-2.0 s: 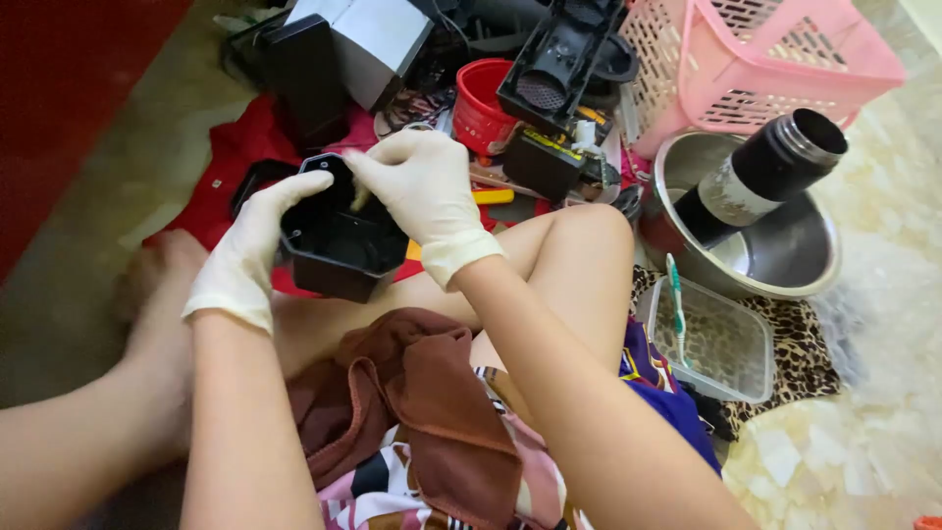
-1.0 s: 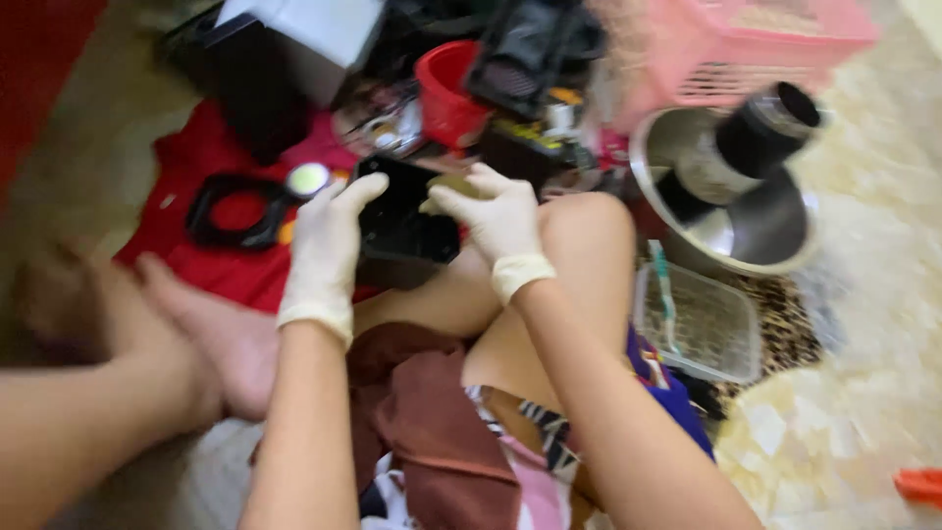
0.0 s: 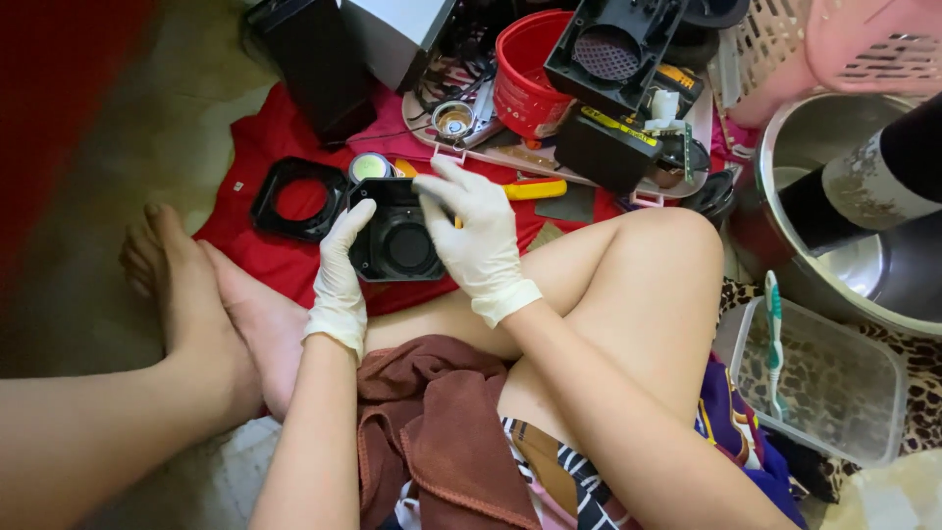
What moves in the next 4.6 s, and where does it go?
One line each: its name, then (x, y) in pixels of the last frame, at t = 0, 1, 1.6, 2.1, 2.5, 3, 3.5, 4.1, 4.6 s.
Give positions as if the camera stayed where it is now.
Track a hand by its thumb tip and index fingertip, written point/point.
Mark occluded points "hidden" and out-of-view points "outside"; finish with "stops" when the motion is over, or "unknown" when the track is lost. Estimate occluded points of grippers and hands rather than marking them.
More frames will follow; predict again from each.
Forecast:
small folded piece of tan sandpaper: hidden (413, 199) (402, 200) (406, 201) (411, 200) (421, 201) (430, 215) (427, 228) (421, 236)
right hand: (425, 199)/(415, 179) (411, 191)/(406, 185) (397, 197)/(397, 186) (401, 198)/(400, 186) (409, 192)/(404, 181) (406, 216)/(427, 213) (412, 234)/(435, 226) (415, 246)/(434, 236) (415, 252)/(435, 249)

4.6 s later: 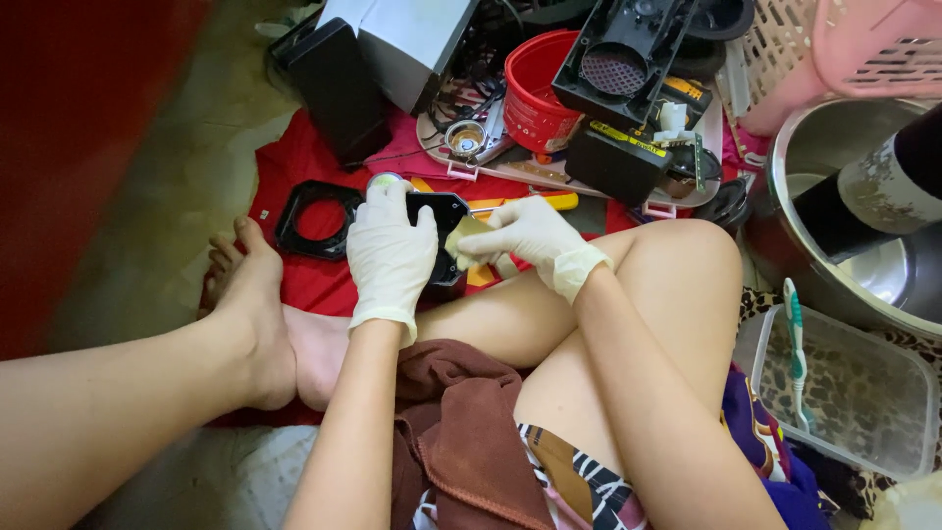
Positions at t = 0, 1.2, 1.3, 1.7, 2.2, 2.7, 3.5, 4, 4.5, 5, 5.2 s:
black octagonal plastic speaker housing: (442, 246) (441, 246) (443, 249) (440, 247) (440, 240) (441, 249) (439, 246) (411, 260) (441, 268) stops
small folded piece of tan sandpaper: (467, 237) (461, 237) (468, 220) (465, 227) (454, 257) (458, 239) (463, 218) (464, 211) (458, 224) (462, 224) (466, 246)
left hand: (429, 212)/(412, 194) (429, 210)/(410, 191) (429, 212)/(411, 192) (427, 211)/(409, 192) (425, 210)/(410, 190) (429, 211)/(412, 191) (426, 216)/(389, 190) (384, 216)/(396, 201) (431, 215)/(435, 206) (425, 222)/(429, 205) (427, 221)/(433, 195)
right hand: (460, 254)/(480, 250) (445, 251)/(473, 271) (455, 229)/(478, 252) (440, 235)/(463, 256) (440, 273)/(470, 288) (445, 250)/(474, 269) (450, 219)/(473, 252) (448, 215)/(473, 242) (443, 232)/(476, 267) (442, 235)/(476, 269) (447, 261)/(482, 289)

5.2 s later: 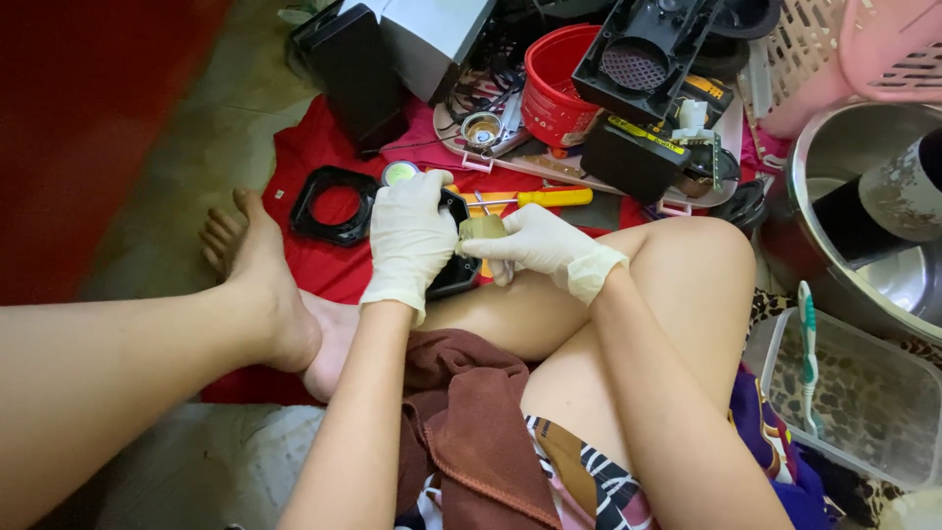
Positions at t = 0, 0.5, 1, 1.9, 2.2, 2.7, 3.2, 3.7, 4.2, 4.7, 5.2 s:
black octagonal plastic speaker housing: (455, 253) (434, 244) stops
small folded piece of tan sandpaper: (481, 233) (480, 208) (464, 225) (459, 204) (463, 197) (463, 197) (467, 193) stops
left hand: (442, 208)/(449, 182) (425, 204)/(417, 194) stops
right hand: (461, 247)/(495, 276) (469, 198)/(494, 258) (458, 217)/(491, 269) (436, 201)/(449, 182) (452, 186)/(452, 182) (444, 181)/(441, 182) (444, 182)/(451, 185) (447, 181)/(452, 190) (433, 185)/(450, 190) (446, 178)/(454, 200) (433, 189)/(452, 189)

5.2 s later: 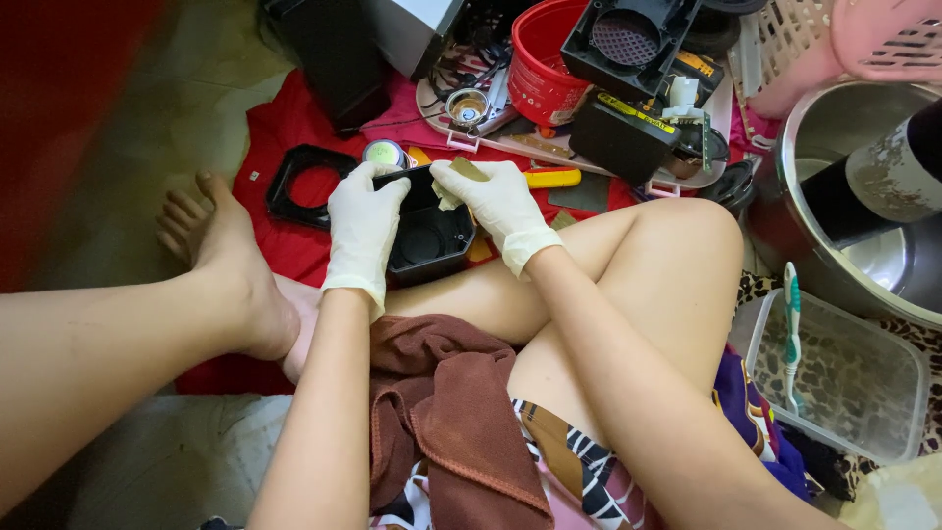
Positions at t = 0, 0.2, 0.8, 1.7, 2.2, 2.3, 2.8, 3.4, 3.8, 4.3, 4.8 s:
left hand: (406, 182)/(403, 175) (406, 183)/(403, 175) (406, 182)/(402, 175) (405, 182)/(403, 175) (406, 183)/(403, 176) (405, 182)/(402, 175) (406, 181)/(403, 174) (406, 183)/(402, 175) (407, 182)/(401, 173) (470, 163)/(440, 184) (469, 172)/(461, 169)
right hand: (417, 170)/(437, 171) (416, 174)/(441, 170) (411, 175)/(435, 175) (413, 174)/(435, 178) (415, 172)/(436, 179) (425, 164)/(440, 178) (427, 165)/(442, 178) (415, 171)/(436, 175) (424, 167)/(443, 175) (439, 173)/(442, 183) (427, 198)/(441, 183)

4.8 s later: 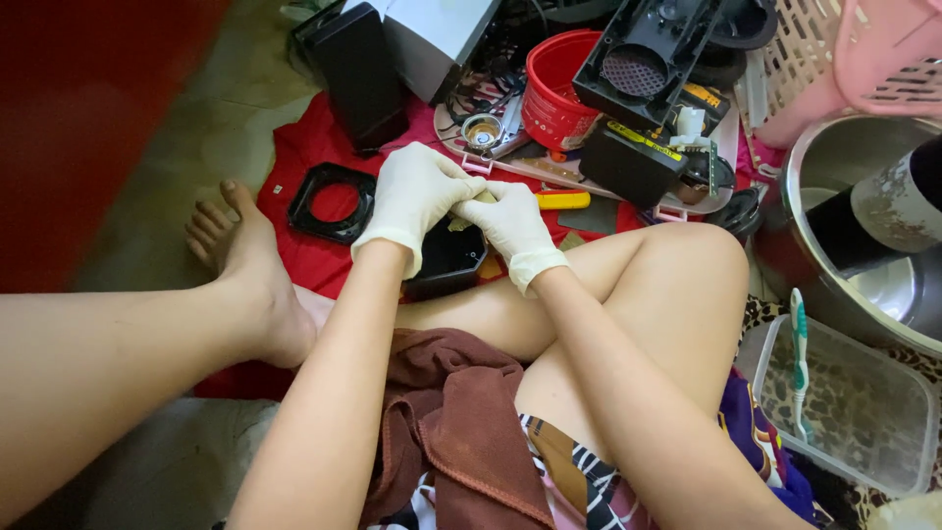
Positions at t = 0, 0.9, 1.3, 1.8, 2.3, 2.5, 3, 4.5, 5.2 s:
black octagonal plastic speaker housing: (442, 252) (430, 241) stops
small folded piece of tan sandpaper: (471, 209) (401, 179) (407, 187) (415, 188) (418, 185) (421, 185) (416, 188) (416, 191) (409, 193)
left hand: (482, 185)/(475, 183) (405, 178)/(407, 155) (387, 179)/(406, 172) (405, 174)/(420, 169) (440, 183)/(433, 165) (439, 180)/(430, 166) (444, 186)/(421, 174) (425, 180)/(425, 178) (422, 181)/(423, 164)

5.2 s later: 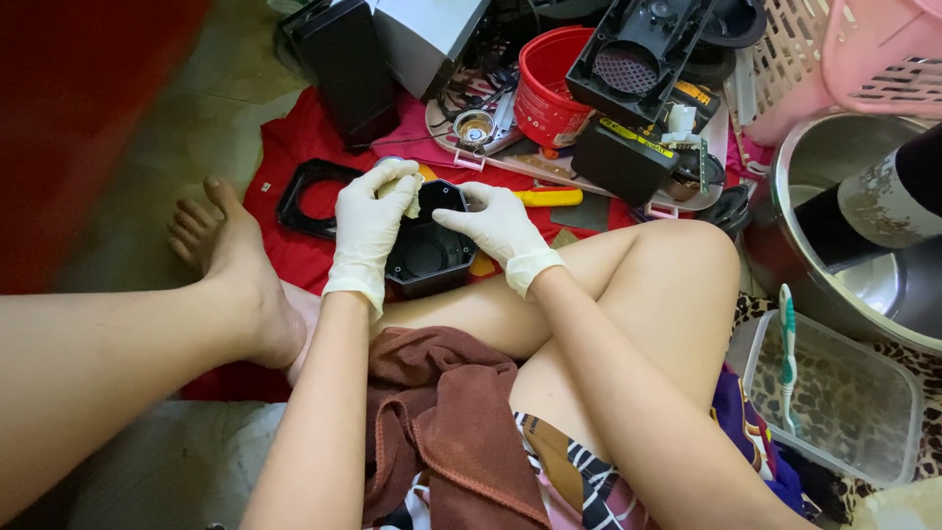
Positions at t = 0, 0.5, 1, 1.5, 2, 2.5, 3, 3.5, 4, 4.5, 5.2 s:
small folded piece of tan sandpaper: (405, 196) (391, 194) (398, 195) (372, 203) (408, 196) (398, 194) (420, 191) (414, 195) (413, 195) (432, 183) (427, 193)
left hand: (418, 184)/(419, 166) (401, 182)/(397, 171) (413, 184)/(407, 165) (371, 193)/(373, 174) (433, 190)/(418, 169) (413, 180)/(400, 172) (440, 187)/(429, 169) (423, 174)/(409, 171) (418, 174)/(413, 168) (446, 182)/(453, 159) (448, 186)/(450, 167)

